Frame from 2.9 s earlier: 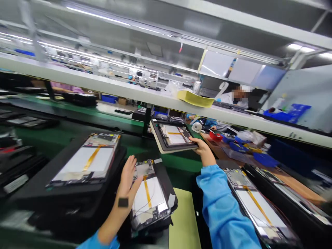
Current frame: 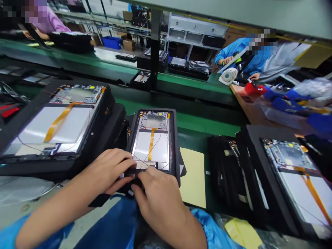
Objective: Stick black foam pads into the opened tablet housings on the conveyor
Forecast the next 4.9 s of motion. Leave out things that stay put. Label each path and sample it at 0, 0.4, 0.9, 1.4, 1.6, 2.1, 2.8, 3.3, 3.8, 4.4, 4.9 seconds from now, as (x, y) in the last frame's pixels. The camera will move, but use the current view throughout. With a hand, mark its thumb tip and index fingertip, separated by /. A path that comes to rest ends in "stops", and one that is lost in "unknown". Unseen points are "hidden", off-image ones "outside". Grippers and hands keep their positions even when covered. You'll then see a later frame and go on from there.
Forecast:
small wired speaker module: hidden (130, 174) (179, 163) (162, 169) (162, 172) (161, 171) hidden hidden (162, 171) stops
black adhesive foam strip: hidden hidden hidden hidden hidden (117, 193) (123, 200) (119, 206) (190, 189) (174, 161) (165, 163)
left hand: (131, 172)/(135, 166) (125, 186)/(127, 170) (143, 195)/(157, 187) (144, 175)/(155, 165) (142, 169)/(154, 163) (141, 169)/(153, 161) (149, 177)/(163, 182) (148, 179)/(161, 182) (138, 171)/(146, 163) (156, 181)/(157, 169) (152, 174)/(160, 169)
right hand: (135, 184)/(137, 185) (133, 177)/(135, 176) (179, 162)/(186, 170) (167, 171)/(168, 175) (168, 172)/(168, 175) (166, 171)/(169, 169) (128, 201)/(113, 197) (123, 206)/(113, 209) (197, 210)/(189, 198) (198, 197)/(180, 165) (189, 191)/(169, 167)

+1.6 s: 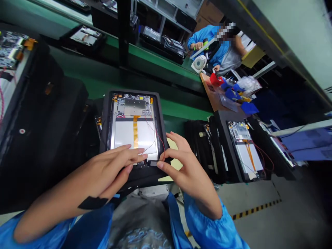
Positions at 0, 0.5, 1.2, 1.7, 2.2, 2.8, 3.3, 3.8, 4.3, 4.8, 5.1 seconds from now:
black adhesive foam strip: hidden (99, 205) (110, 210) (108, 220) (189, 177) (169, 152) (157, 155) stops
left hand: (128, 165)/(143, 156) (127, 166)/(142, 154) (139, 173)/(155, 174) (137, 175)/(152, 174) (125, 171)/(135, 159) (148, 175)/(147, 162) (142, 169)/(150, 161) (132, 177)/(149, 173) (137, 185)/(149, 178) (143, 172)/(150, 174) (140, 165)/(157, 161)
right hand: (158, 162)/(159, 165) (155, 161)/(159, 159) (121, 214)/(99, 219) (116, 222)/(101, 233) (201, 197)/(192, 187) (198, 183)/(176, 155) (186, 178)/(161, 157) (182, 169)/(161, 157) (175, 175)/(157, 158) (143, 200)/(155, 155) (155, 193)/(164, 157)

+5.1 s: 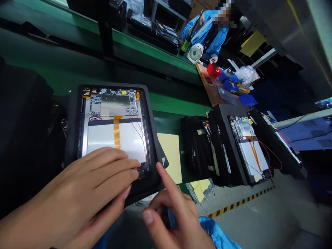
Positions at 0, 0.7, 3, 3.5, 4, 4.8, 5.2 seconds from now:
black adhesive foam strip: (144, 166) (143, 186) (139, 164) (140, 165) (141, 165) (145, 164) (145, 166)
left hand: (121, 184)/(145, 175) (112, 182)/(133, 185) unknown
right hand: (145, 214)/(156, 166) (144, 189)/(147, 193) (150, 178)/(141, 169) (151, 176)/(144, 168) (152, 177)/(145, 169) (155, 171)/(149, 168) (160, 184)/(149, 171)

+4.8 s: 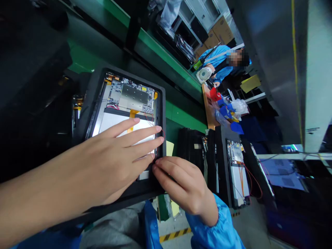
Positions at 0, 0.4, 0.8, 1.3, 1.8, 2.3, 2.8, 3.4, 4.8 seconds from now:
left hand: (146, 165)/(158, 157) (148, 162)/(151, 161) (143, 159)/(148, 160) (143, 161)/(151, 159) (139, 160)/(152, 159) (139, 160)/(150, 160) stops
right hand: (162, 178)/(153, 172) (162, 192)/(153, 175) (157, 209)/(154, 181) (156, 191)/(151, 180) (156, 190)/(151, 179) (154, 190)/(149, 175) (162, 173)/(157, 171) (161, 172)/(155, 173) (157, 170)/(159, 174)

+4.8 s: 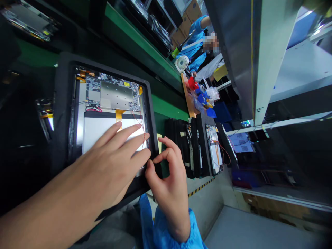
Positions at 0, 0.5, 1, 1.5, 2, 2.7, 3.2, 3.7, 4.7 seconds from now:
opened tablet in black foam tray: (113, 131) (114, 132) (121, 137) stops
black adhesive foam strip: (106, 214) (106, 214) (106, 214) (106, 214) outside (113, 229) (118, 214) (134, 205) (156, 146)
left hand: (136, 157)/(144, 156) (139, 156)/(146, 154) (125, 183)/(143, 172) (139, 179)/(143, 173) (129, 202)/(148, 182) (153, 203)/(164, 183) unknown
right hand: (153, 162)/(156, 165) (148, 190)/(147, 163) (147, 193)/(143, 164) (167, 189)/(161, 181) unknown

